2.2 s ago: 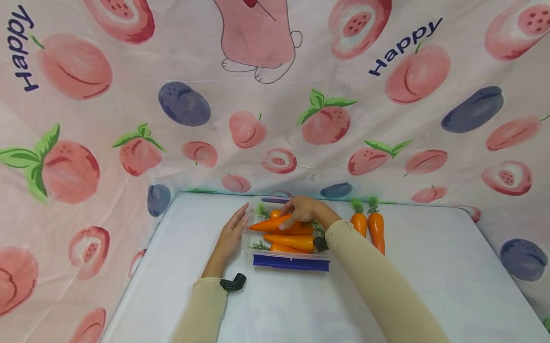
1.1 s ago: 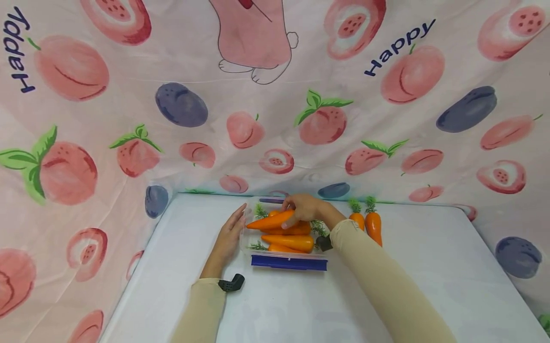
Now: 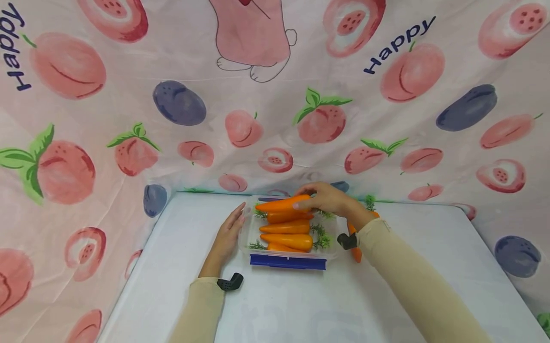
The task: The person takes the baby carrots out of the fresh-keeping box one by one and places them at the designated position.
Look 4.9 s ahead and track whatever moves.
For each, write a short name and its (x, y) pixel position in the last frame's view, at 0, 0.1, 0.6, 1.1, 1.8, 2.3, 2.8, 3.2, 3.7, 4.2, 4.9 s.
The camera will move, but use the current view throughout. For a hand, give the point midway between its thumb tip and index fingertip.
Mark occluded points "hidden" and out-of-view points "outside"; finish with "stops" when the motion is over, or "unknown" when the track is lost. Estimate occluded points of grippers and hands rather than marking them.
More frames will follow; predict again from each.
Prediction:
orange toy carrot with green top: (285, 204) (288, 204) (304, 199) (322, 196) (348, 199) (368, 207) (385, 214) (396, 219) (400, 226) (398, 229) (392, 233)
right hand: (295, 203) (297, 202) (314, 193) (331, 188) (358, 186) (378, 187) (392, 192) (399, 195) (402, 203) (398, 208) (392, 210)

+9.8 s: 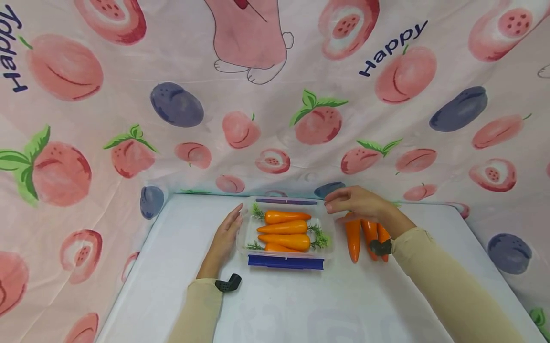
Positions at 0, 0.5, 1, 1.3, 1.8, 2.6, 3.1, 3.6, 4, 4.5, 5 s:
orange toy carrot with green top: (282, 249) (282, 249) (282, 249) (282, 249) (282, 249) (282, 249) (286, 249) (288, 249) (289, 247) (289, 240) (293, 235)
right hand: (326, 205) (300, 212) (279, 225) (270, 233) (264, 239) (258, 243) (264, 245) (269, 247) (268, 241) (268, 229) (273, 217)

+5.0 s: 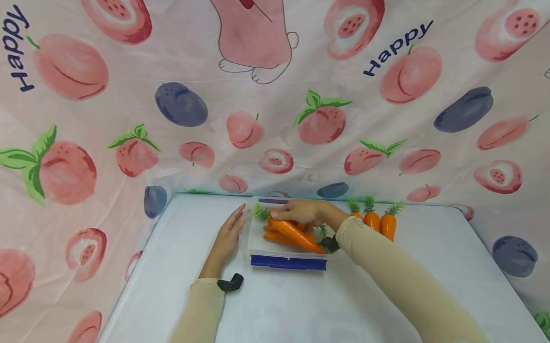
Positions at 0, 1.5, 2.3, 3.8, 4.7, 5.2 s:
orange toy carrot with green top: (296, 235) (323, 217) (343, 218) (389, 221) (404, 223) (407, 228)
right hand: (275, 217) (312, 192) (336, 189) (387, 194) (403, 198) (409, 205)

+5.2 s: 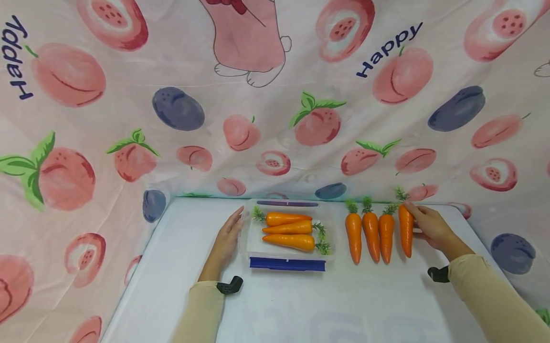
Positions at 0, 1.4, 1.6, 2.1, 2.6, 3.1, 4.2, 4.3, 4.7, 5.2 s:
orange toy carrot with green top: (406, 229) (398, 236) (397, 237) (396, 235) (395, 232) (402, 233) (399, 232) (399, 233) (399, 240) (398, 244)
right hand: (407, 205) (401, 217) (401, 217) (400, 219) (405, 216) (409, 219) (404, 222) (402, 223) (402, 223) (406, 221)

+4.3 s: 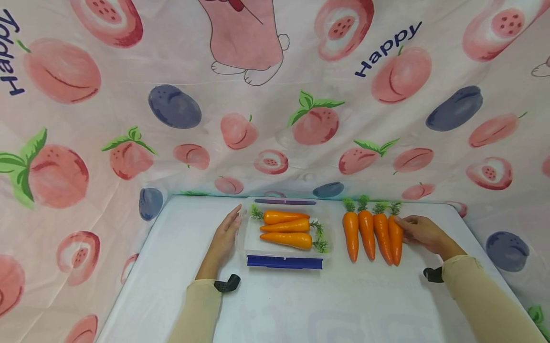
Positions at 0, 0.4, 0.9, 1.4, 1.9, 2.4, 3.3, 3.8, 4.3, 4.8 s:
orange toy carrot with green top: (396, 238) (396, 246) stops
right hand: (399, 221) (399, 221) (403, 220) (400, 214) (384, 209) (364, 207) (323, 207) (303, 215) (288, 221) (282, 230)

